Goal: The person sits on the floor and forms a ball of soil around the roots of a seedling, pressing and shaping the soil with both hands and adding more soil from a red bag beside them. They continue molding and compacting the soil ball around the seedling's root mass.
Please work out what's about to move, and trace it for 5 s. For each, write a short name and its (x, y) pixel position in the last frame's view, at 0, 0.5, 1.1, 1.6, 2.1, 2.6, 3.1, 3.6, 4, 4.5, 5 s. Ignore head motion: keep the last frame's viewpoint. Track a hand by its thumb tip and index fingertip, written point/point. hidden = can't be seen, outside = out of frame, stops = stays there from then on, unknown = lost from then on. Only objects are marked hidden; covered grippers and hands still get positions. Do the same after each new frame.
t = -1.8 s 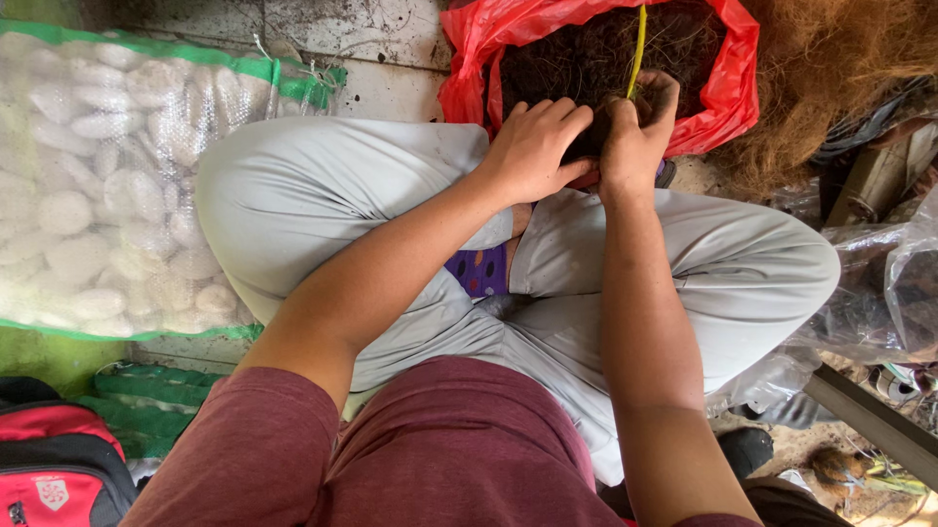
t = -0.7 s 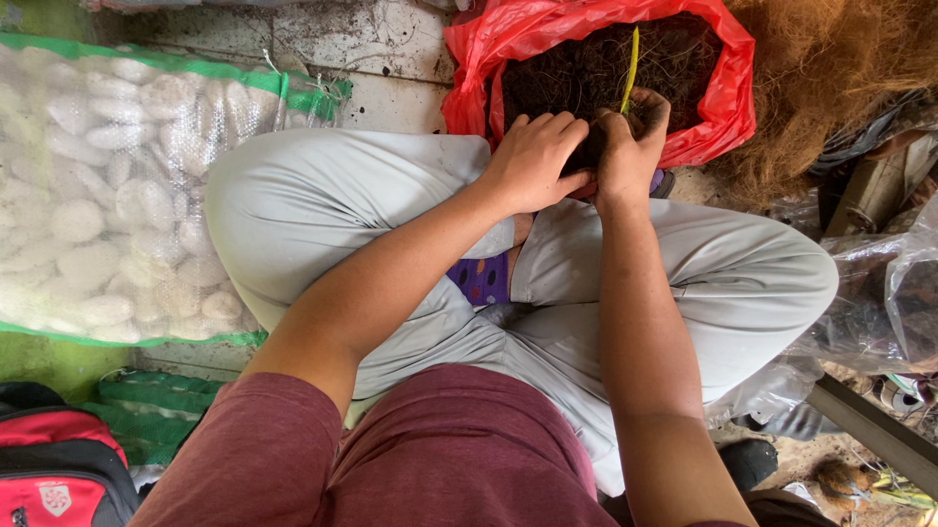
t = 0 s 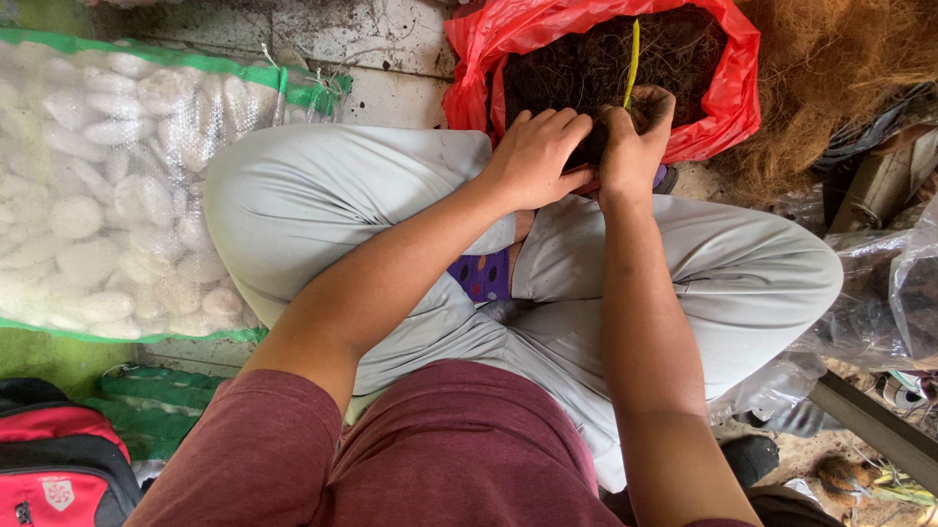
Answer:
left hand: (588, 177)/(585, 132) (586, 177)/(581, 134) (586, 177)/(579, 134) (586, 177)/(580, 135) (585, 177)/(578, 135) (585, 176)/(577, 137) (582, 177)/(574, 140) (579, 180)/(570, 145) (591, 179)/(585, 134) stops
right hand: (611, 108)/(635, 93) (609, 110)/(631, 97) (609, 107)/(628, 98) (609, 106)/(627, 99) (610, 105)/(628, 98) (608, 107)/(625, 98) (605, 107)/(621, 100) (597, 110)/(616, 102) (617, 110)/(638, 89) stops

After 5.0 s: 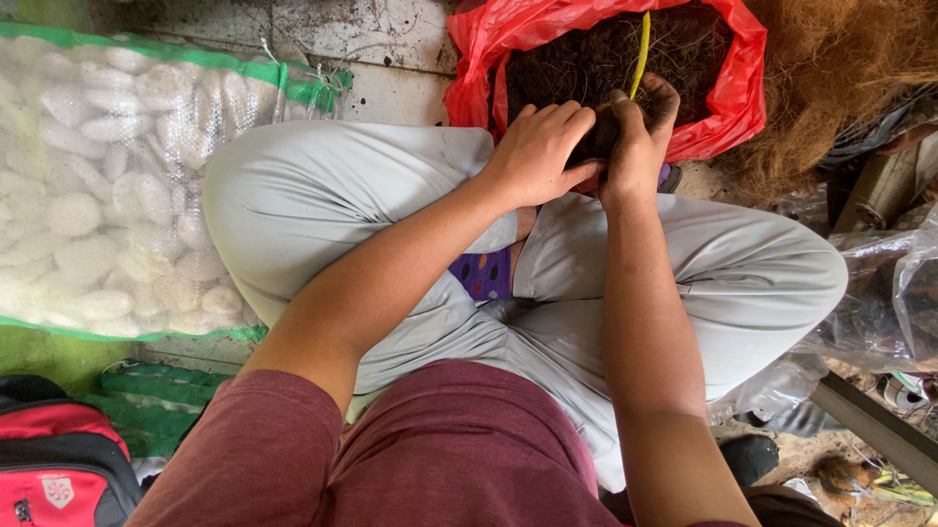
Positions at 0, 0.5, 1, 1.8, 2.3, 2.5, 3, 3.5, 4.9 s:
right hand: (621, 97)/(645, 80) (621, 96)/(639, 81) (616, 97)/(634, 83) (609, 101)/(628, 86) (616, 108)/(637, 80) (615, 104)/(636, 83) (613, 100)/(629, 84) (611, 103)/(631, 86) (604, 106)/(625, 89)

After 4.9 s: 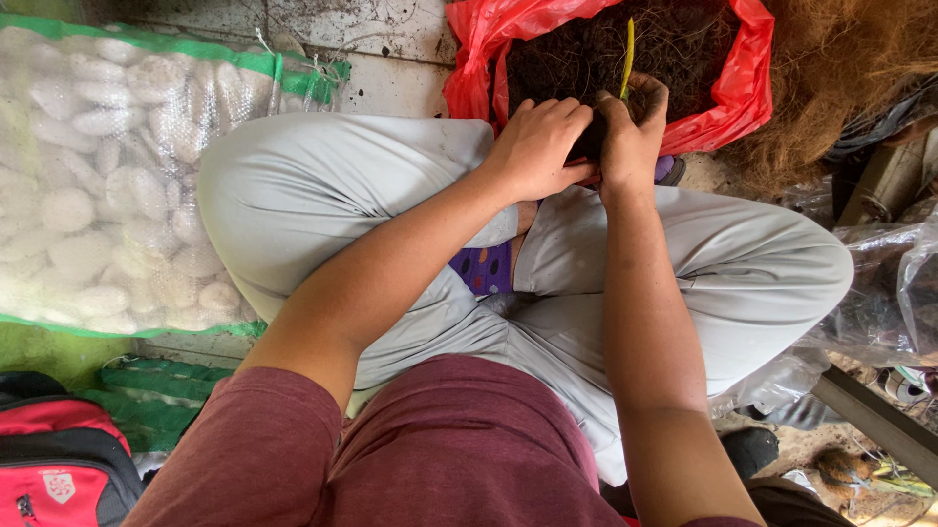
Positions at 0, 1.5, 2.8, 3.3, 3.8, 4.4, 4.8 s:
soil ball with green seedling: (602, 129) (600, 129) (609, 127) (611, 126) (606, 122) (613, 109) (609, 113)
left hand: (587, 174)/(582, 125) (583, 174)/(579, 127) (593, 173)/(592, 114) (595, 172)/(593, 117) (593, 170)/(591, 111) (593, 142)/(584, 94) (599, 155)/(589, 88)
right hand: (605, 97)/(627, 80) (603, 98)/(624, 83) (618, 99)/(642, 72) (622, 98)/(648, 70) (611, 94)/(645, 60) (635, 85)/(678, 53) (616, 95)/(670, 50)

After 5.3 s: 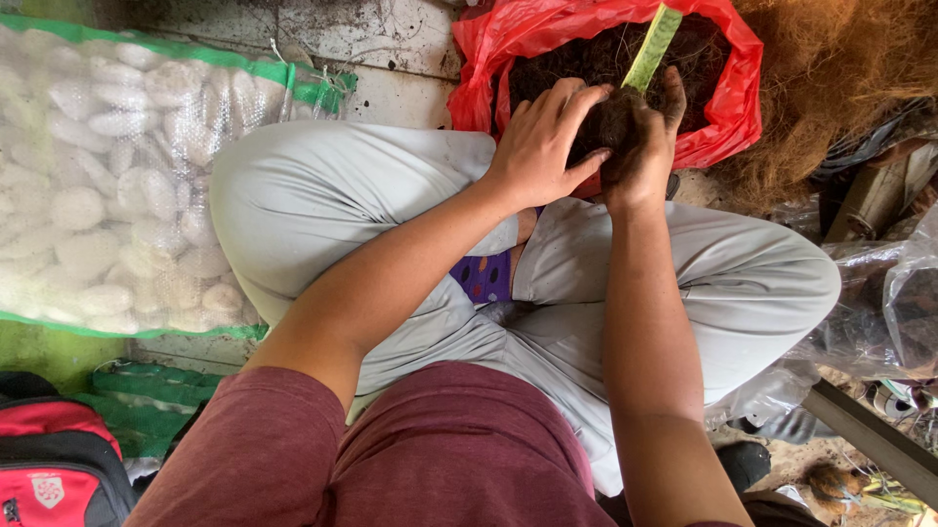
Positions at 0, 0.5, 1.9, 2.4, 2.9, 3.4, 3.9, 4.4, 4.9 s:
left hand: (603, 155)/(600, 86) (594, 170)/(599, 90) (601, 158)/(605, 107) (604, 159)/(605, 108) (597, 148)/(605, 103) (603, 154)/(608, 95) (591, 142)/(605, 94) (605, 157)/(599, 79) (602, 151)/(603, 81)
right hand: (640, 109)/(668, 70) (635, 90)/(642, 60) (637, 99)/(658, 72) (652, 99)/(630, 89) (647, 88)/(645, 84) (648, 95)/(629, 99) (646, 101)/(627, 95) (640, 100)/(626, 101) (647, 96)/(633, 89)

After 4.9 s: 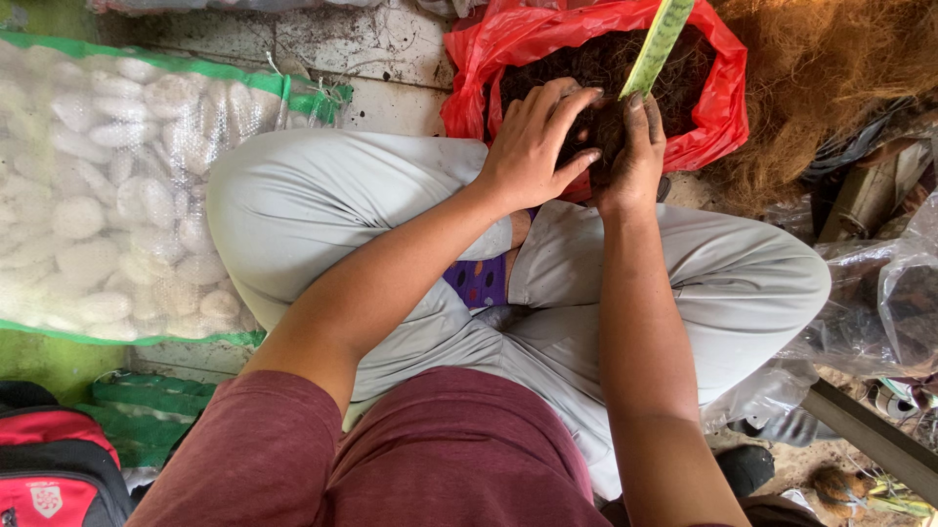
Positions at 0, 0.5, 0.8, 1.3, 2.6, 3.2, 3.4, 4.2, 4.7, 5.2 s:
left hand: (594, 156)/(592, 87) (591, 145)/(586, 77) (596, 161)/(596, 94) (593, 157)/(596, 103) (598, 179)/(601, 114) (591, 156)/(590, 93) (594, 166)/(597, 101) (597, 155)/(605, 96) (595, 155)/(624, 118) (591, 162)/(614, 119)
right hand: (635, 101)/(622, 94) (633, 110)/(631, 87) (616, 105)/(612, 101) (619, 102)/(616, 107) (621, 114)/(615, 109) (627, 97)/(621, 96) (632, 105)/(610, 102) (632, 108)/(619, 84) (662, 100)/(631, 83) (653, 107)/(618, 94)

